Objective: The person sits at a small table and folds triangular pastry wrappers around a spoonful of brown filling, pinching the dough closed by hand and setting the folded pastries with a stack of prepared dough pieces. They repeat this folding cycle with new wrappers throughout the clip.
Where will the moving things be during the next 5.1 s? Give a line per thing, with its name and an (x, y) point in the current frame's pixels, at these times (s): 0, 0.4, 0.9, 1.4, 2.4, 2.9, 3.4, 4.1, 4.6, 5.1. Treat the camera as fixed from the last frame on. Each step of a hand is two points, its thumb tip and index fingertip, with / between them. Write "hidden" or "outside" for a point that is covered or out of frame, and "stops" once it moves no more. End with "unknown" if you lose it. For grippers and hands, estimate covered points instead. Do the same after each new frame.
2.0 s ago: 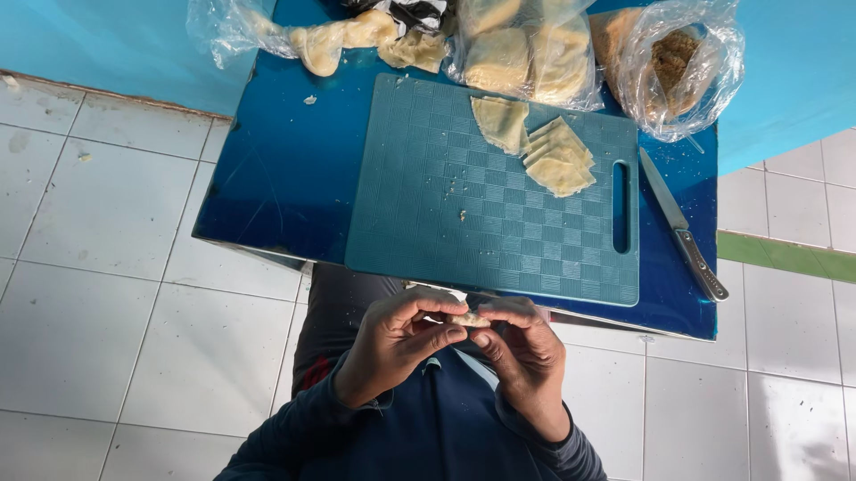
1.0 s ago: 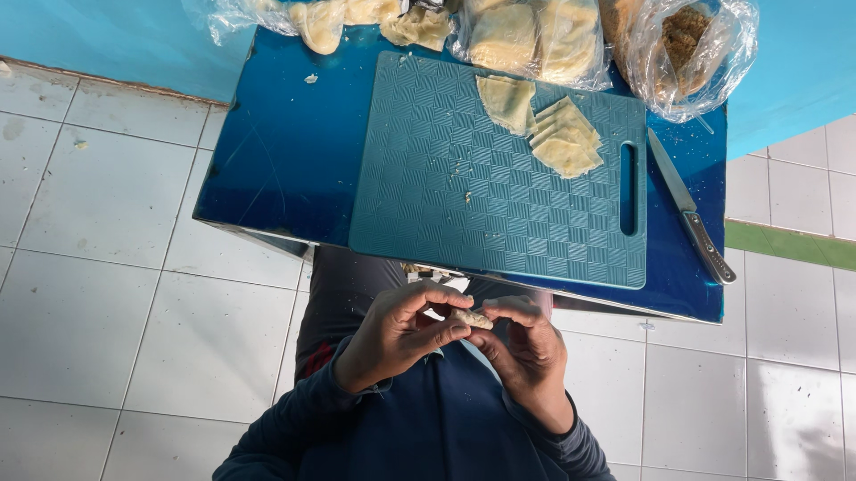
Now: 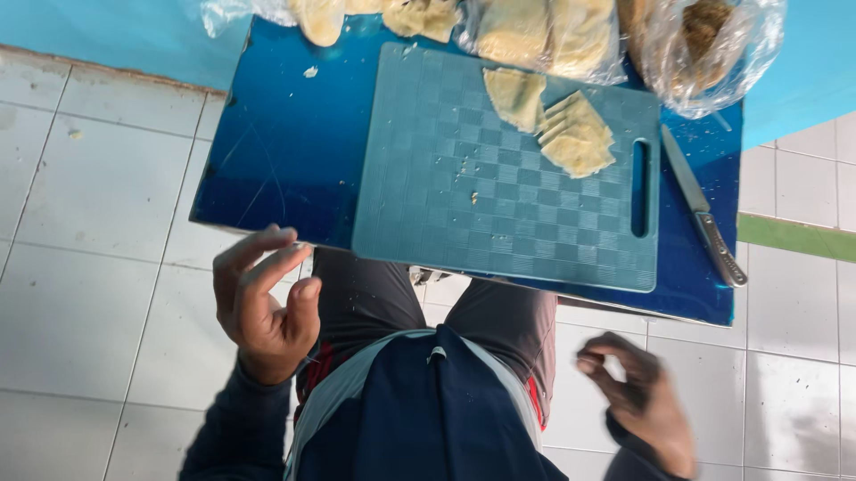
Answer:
triangular pastry wrapper: (515, 96) (515, 96) (533, 97) (508, 150) (529, 178) (477, 191) (456, 187) (454, 182) (456, 181) (461, 179)
triangular pastry wrapper: hidden hidden hidden (530, 146) (673, 174) (653, 124) (545, 130) stops
clear plastic spoon: (713, 110) (713, 110) (713, 110) (713, 110) (713, 110) (713, 110) (713, 110) (719, 28) outside (738, 15)
left hand: (326, 263)/(309, 238) (519, 139)/(512, 118) (560, 79)/(546, 65) (528, 110)/(532, 105) (577, 111)/(581, 101) (469, 156)/(467, 144) (436, 138)/(431, 120) (447, 128)/(440, 115) (447, 123)/(439, 112) (446, 111)/(439, 96)
right hand: (581, 363)/(581, 355) (610, 183)/(613, 170) (659, 90)/(664, 79) (543, 167)/(580, 108) (755, 146)/(746, 137) (694, 94)/(695, 91) (558, 137)/(568, 107) outside outside outside

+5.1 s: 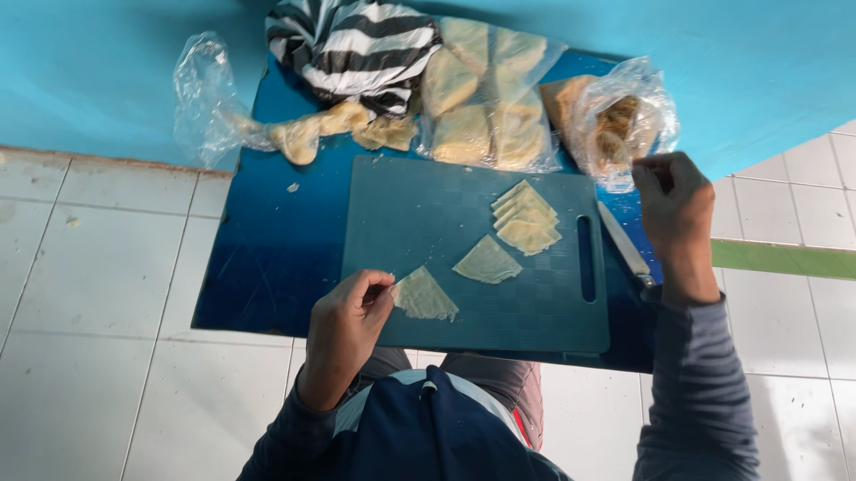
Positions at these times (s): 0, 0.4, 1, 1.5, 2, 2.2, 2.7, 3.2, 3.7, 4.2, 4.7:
triangular pastry wrapper: (423, 297) (413, 294) (400, 298) (401, 296) (403, 294) (406, 302) (414, 304) (412, 302) stops
clear plastic spoon: (621, 155) (450, 284) (435, 307) (434, 307) (584, 215) (651, 153) (628, 167) stops
left hand: (394, 288)/(388, 278) (384, 295)/(379, 288) (376, 303)/(369, 291) (377, 303)/(370, 293) (381, 300)/(376, 287) (389, 308)/(383, 294) (394, 315)/(391, 299) (402, 319)/(403, 305) (403, 319)/(404, 302) (407, 327)/(405, 306) (405, 302)/(399, 293)
right hand: (636, 168)/(639, 162) (470, 284)/(468, 274) (456, 309)/(431, 297) (456, 314)/(432, 301) (599, 247)/(596, 249) (661, 174)/(654, 167) (448, 326)/(449, 302) (440, 317)/(437, 308) (420, 320)/(415, 306) (427, 319)/(414, 301) (415, 303)/(414, 291)

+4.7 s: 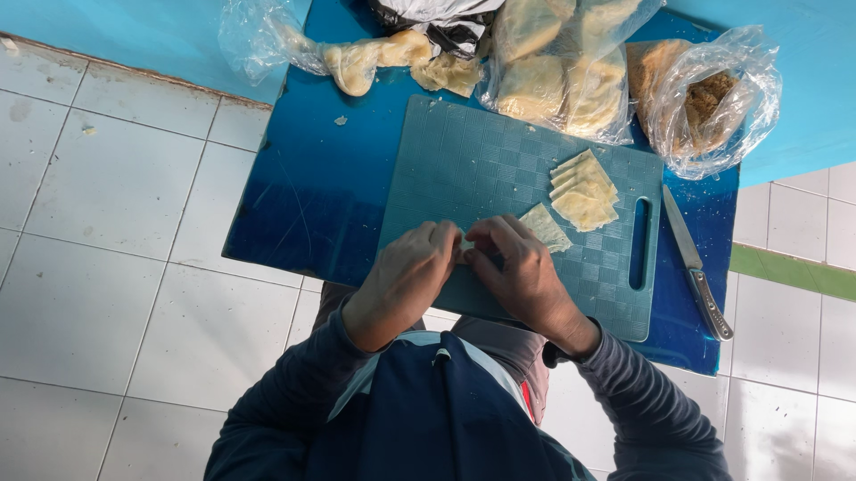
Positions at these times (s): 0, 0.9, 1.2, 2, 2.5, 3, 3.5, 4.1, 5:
triangular pastry wrapper: (464, 247) (453, 246) (455, 243) (446, 228) (445, 228) (452, 233) hidden hidden hidden
triangular pastry wrapper: (544, 227) (544, 227) (544, 227) (544, 227) (544, 227) (544, 227) (544, 227) (544, 227) (522, 258)
left hand: (456, 252)/(451, 242) (445, 258)/(441, 247) (450, 249)/(441, 243) (437, 234)/(437, 215) (431, 230)/(432, 205) (437, 235)/(435, 212) (442, 242)/(443, 223) (511, 263)/(496, 238) (509, 267)/(506, 260)
right hand: (468, 255)/(469, 242) (462, 265)/(462, 254) (463, 256)/(462, 245) (463, 254)/(463, 214) (452, 259)/(464, 209) (463, 243)/(467, 227) (487, 362)/(486, 349) (604, 404)/(600, 373) (721, 168)/(719, 168)

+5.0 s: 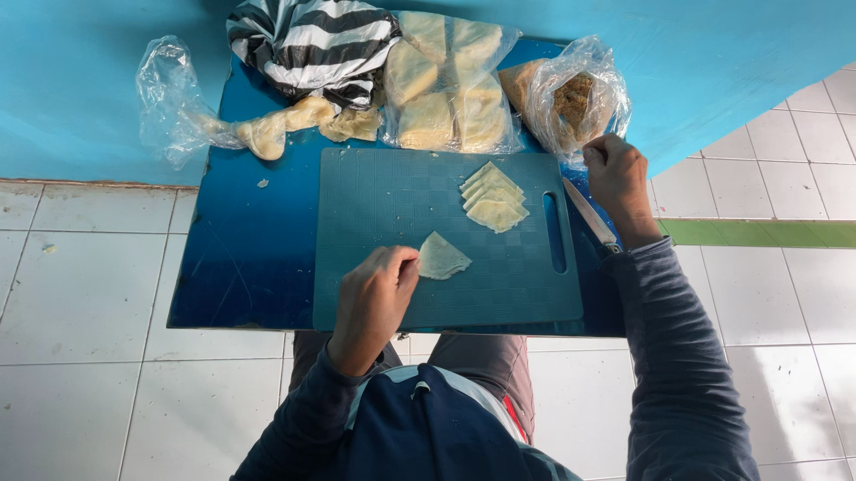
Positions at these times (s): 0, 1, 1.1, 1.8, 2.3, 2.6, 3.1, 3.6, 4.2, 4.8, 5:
clear plastic spoon: (578, 134) (578, 129) (582, 132) (587, 134) (474, 243) (443, 258) (440, 263) (577, 148) (565, 142) stops
left hand: (418, 263)/(414, 257) (404, 265)/(400, 258) (403, 263)/(399, 256) (404, 264)/(400, 257) (401, 262)/(397, 252) (398, 262)/(394, 252) (401, 261)/(397, 253) (402, 259)/(398, 247) (416, 259)/(415, 238) (424, 267)/(422, 253) (422, 268)/(422, 253)
right hand: (587, 143)/(587, 144) (589, 140)/(589, 138) (599, 136)/(599, 134) (606, 144)/(603, 141) (513, 255)/(505, 247) (482, 265)/(474, 254) (494, 273)/(475, 260) (620, 191)/(611, 186) (471, 273)/(470, 254) (457, 264)/(455, 250) (451, 260)/(446, 246)

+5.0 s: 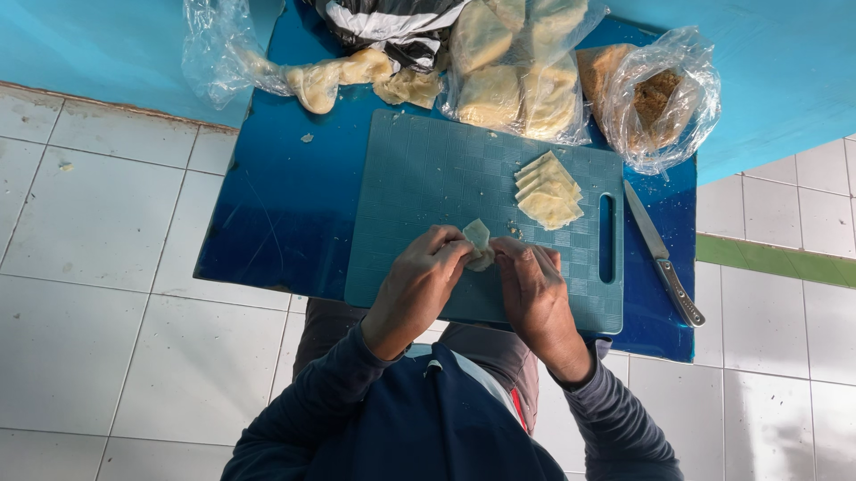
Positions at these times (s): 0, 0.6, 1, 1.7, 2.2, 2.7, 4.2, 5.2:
triangular pastry wrapper: (477, 244) (476, 238) (479, 236) (479, 248) (478, 238) (475, 233) (461, 210) (469, 374)
left hand: (466, 259)/(468, 244) (470, 266)/(473, 248) (468, 257)/(472, 243) (474, 246)/(470, 234) (472, 256)/(468, 244) (470, 240)/(459, 222) (442, 210)/(449, 183) (399, 262)/(404, 239)
right hand: (498, 256)/(498, 241) (483, 271)/(484, 249) (482, 276)/(486, 245) (484, 247)/(482, 234) (483, 248)/(483, 238) (482, 246)/(485, 238) (467, 246)/(477, 201) (486, 385)/(481, 366)

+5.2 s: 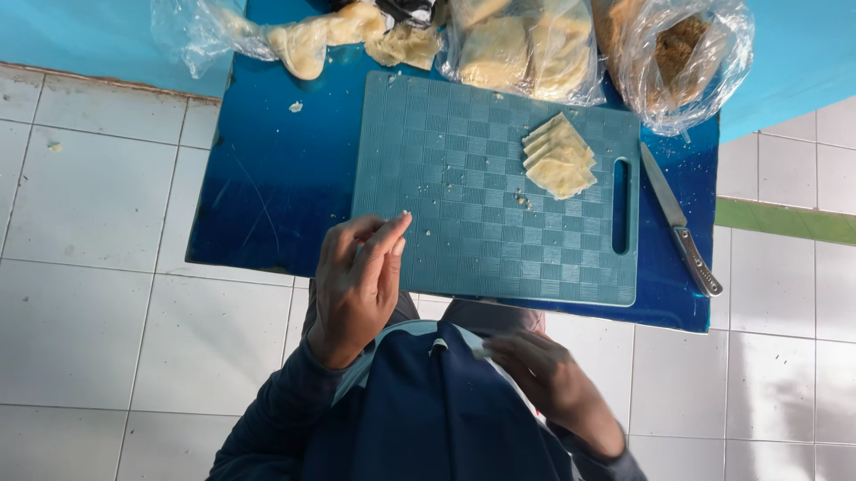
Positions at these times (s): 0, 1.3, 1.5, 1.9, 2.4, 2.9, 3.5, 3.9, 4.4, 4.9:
triangular pastry wrapper: (562, 171) (561, 173) (564, 169) (595, 146) (489, 214) (493, 228) (484, 230) stops
clear plastic spoon: (677, 114) (677, 114) (677, 114) (677, 114) (677, 114) (677, 114) (684, 91) (687, 73) (696, 88) (515, 234)
left hand: (403, 238)/(408, 214) (480, 258)/(478, 234) (481, 260)/(478, 235) (472, 260)/(469, 237) (464, 238)/(458, 216) (479, 230)/(465, 230) (468, 230)/(461, 224) stops
right hand: (496, 361)/(491, 342) (572, 182)/(577, 182) (586, 167)/(584, 160) (626, 133)/(626, 118) (509, 258)/(493, 227) (716, 145)/(714, 146) (699, 99)/(706, 98) (700, 79)/(701, 74) (720, 105)/(714, 98) (557, 249)/(550, 239)

